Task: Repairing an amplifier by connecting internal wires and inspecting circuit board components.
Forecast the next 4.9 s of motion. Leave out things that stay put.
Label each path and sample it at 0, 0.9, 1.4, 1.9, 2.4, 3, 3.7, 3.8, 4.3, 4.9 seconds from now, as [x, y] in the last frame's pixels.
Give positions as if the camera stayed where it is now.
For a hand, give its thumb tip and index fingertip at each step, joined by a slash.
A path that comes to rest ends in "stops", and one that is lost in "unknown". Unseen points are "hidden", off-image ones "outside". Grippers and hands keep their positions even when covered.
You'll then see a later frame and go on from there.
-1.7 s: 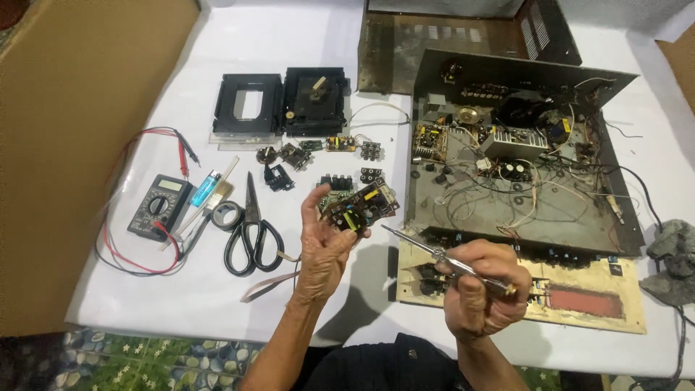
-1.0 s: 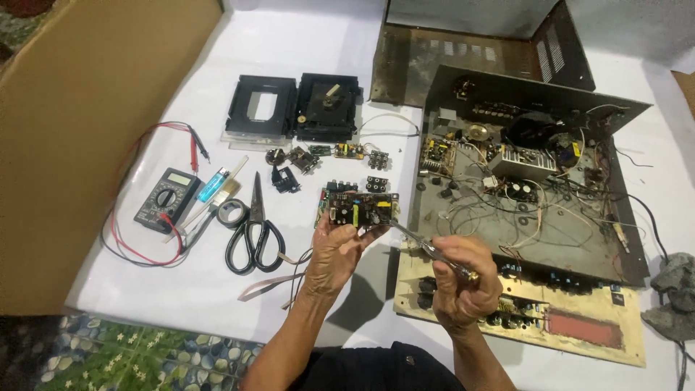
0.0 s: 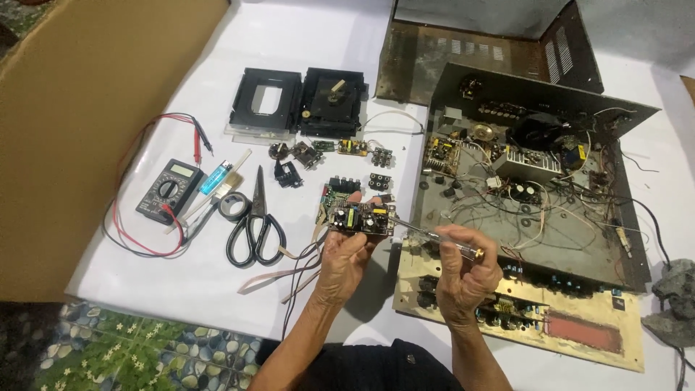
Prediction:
brown circuit board with wires: [362, 218] [363, 223] [358, 223] [355, 221] [352, 222] [353, 228] stops
silver pen-style soldering iron: [437, 236] [436, 244] [428, 242] [429, 244] [435, 251] [426, 252] [415, 266] stops
left hand: [365, 240]/[357, 193] [376, 241]/[359, 202] [373, 235]/[352, 199] [369, 241]/[351, 198] [365, 241]/[347, 200] [368, 247]/[349, 206] stops
right hand: [444, 241]/[456, 234] [443, 247]/[455, 242] [434, 243]/[440, 243] [436, 249]/[449, 247] [443, 261]/[456, 258] [435, 262]/[449, 259] [411, 279]/[426, 269] [414, 282]/[426, 273] [417, 277]/[428, 271] [419, 277]/[429, 271]

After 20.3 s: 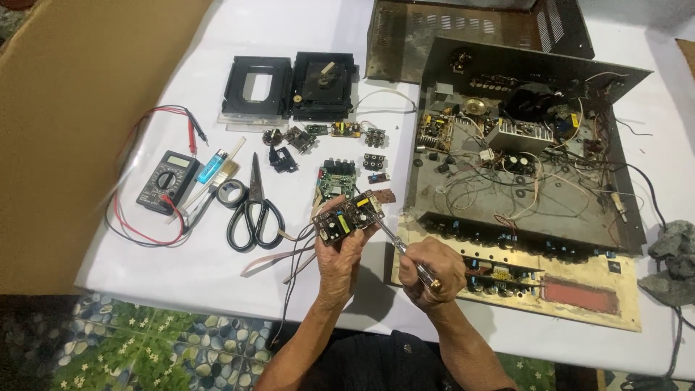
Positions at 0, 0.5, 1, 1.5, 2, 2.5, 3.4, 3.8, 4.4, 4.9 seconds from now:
silver pen-style soldering iron: [404, 249] [401, 249] [400, 249] [400, 248] [400, 248] [401, 248] [394, 249] [395, 247] [390, 244] [387, 240]
right hand: [398, 256]/[406, 255] [395, 258]/[403, 255] [394, 257]/[404, 254] [394, 257]/[402, 253] [391, 257]/[400, 251] [392, 258]/[402, 253] [377, 264]/[401, 257] [384, 262]/[400, 253] [376, 259]/[383, 241] [380, 253]/[386, 238]

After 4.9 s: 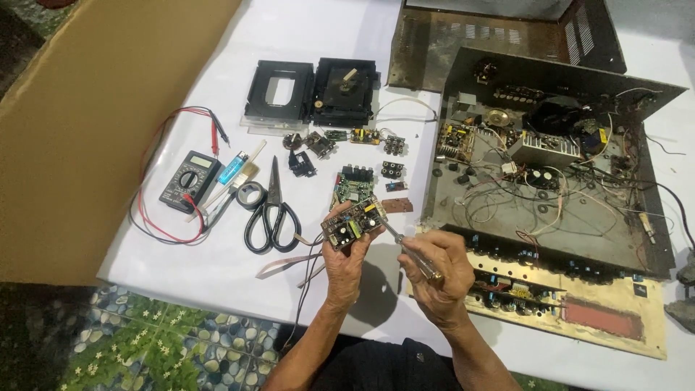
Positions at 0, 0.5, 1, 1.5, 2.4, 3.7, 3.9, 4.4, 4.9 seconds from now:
silver pen-style soldering iron: [407, 247] [405, 247] [401, 249] [407, 253] [411, 248] [427, 257] stops
right hand: [399, 259]/[406, 244] [396, 260]/[403, 250] [395, 262]/[404, 250] [404, 264]/[410, 257] [409, 268]/[418, 255] [430, 273]/[443, 264] [428, 274]/[440, 263] [425, 273]/[437, 265] [427, 268]/[439, 262]

